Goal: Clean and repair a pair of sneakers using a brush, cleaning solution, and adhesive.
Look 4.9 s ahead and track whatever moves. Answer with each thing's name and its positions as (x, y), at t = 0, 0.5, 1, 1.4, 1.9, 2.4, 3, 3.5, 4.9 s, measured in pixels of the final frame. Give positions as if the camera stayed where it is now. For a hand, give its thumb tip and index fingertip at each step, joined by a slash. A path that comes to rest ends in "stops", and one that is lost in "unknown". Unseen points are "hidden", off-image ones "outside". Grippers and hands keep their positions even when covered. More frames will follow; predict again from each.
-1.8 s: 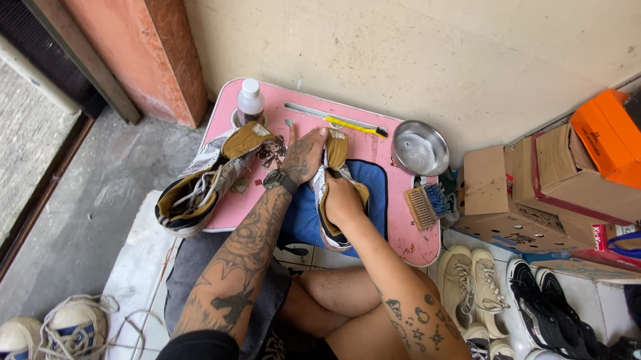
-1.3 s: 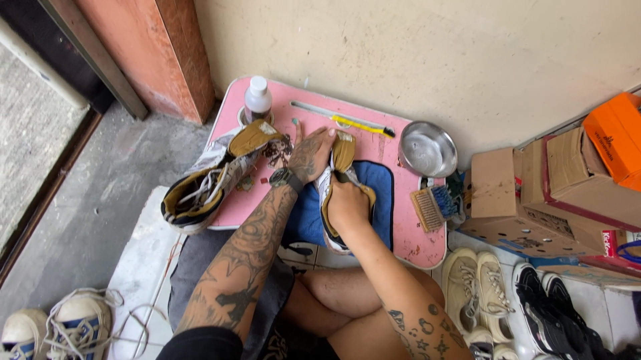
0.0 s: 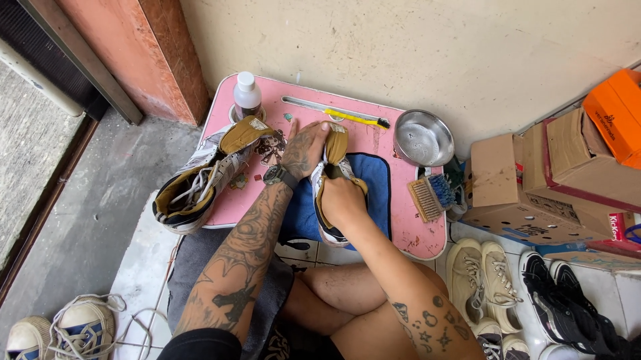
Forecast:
white and mustard sneaker with laces: (204, 179) (204, 179) (204, 179) (204, 179) (204, 179) (204, 179) (204, 179) (204, 179) (243, 180)
slim white brush: hidden hidden hidden hidden hidden hidden (401, 186) (381, 204) (381, 204)
grey and pink cloth: (205, 270) (205, 270) (205, 270) (205, 270) (205, 270) (205, 270) (205, 270) (205, 270) (360, 350)
left hand: (331, 121)/(333, 128) (330, 120)/(333, 128) (335, 120)/(333, 132) (336, 122)/(333, 136) (338, 122)/(332, 134) (337, 123)/(334, 136) (333, 122)/(331, 135) (281, 185)/(278, 164) (263, 172)/(231, 159)
right hand: (323, 188)/(324, 193) (330, 183)/(323, 177) (338, 180)/(334, 165) (341, 185)/(338, 167) (332, 191)/(325, 188) (329, 186)/(323, 186) (408, 201)/(406, 178) (371, 273)/(364, 272) (428, 324)/(412, 293)

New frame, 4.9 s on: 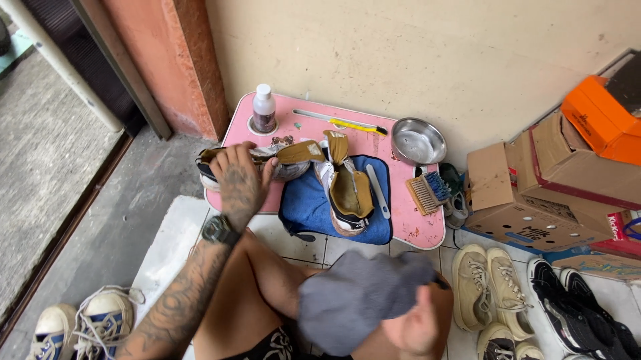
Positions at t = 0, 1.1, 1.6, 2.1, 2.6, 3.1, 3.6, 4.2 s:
white and mustard sneaker without laces: (345, 186) (331, 164) (340, 205) (333, 232) (322, 228) (295, 217) (316, 234) (348, 182)
grey and pink cloth: (361, 295) (351, 189) (354, 248) (355, 281) (357, 276) (391, 328) (376, 320) (408, 292)
left hand: (277, 159)/(252, 148) (329, 182)/(332, 181) (329, 179)/(346, 186) (310, 222)/(335, 219) (304, 224)/(306, 185) (256, 180)/(311, 192) (286, 207)/(332, 219) (331, 152)/(345, 167)
right hand: (425, 289)/(409, 261) (343, 184)/(342, 182) (335, 219)/(341, 207) (310, 251)/(320, 217) (290, 291)/(319, 276) (431, 343)/(424, 328) (406, 356)/(399, 337) (410, 247)/(441, 240)

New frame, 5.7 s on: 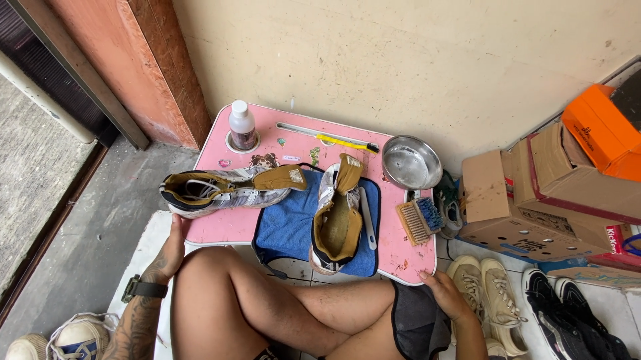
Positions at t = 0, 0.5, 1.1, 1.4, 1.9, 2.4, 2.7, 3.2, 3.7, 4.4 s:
white and mustard sneaker without laces: (337, 217) (337, 217) (337, 217) (337, 217) (337, 217) (337, 217) (337, 217) (337, 217) (337, 217) (343, 233)
grey and pink cloth: (419, 320) (420, 326) (411, 350) outside outside (193, 342) (211, 347) (213, 342) (222, 335) (222, 335)
pink folding lap table: (312, 188) (314, 201) stops
left hand: (176, 213)/(198, 206) (176, 238)/(202, 235) (271, 299)/(270, 295) outside/(344, 333) outside outside (182, 333)/(184, 298) (165, 284)/(154, 264) (344, 292)/(354, 272) (310, 251)/(330, 255)
right hand: (422, 272)/(412, 263) (427, 279)/(419, 271) outside/(414, 345) outside/(344, 356) outside outside outside/(222, 312) (223, 337)/(239, 290) (373, 287)/(381, 273) (346, 289)/(364, 260)

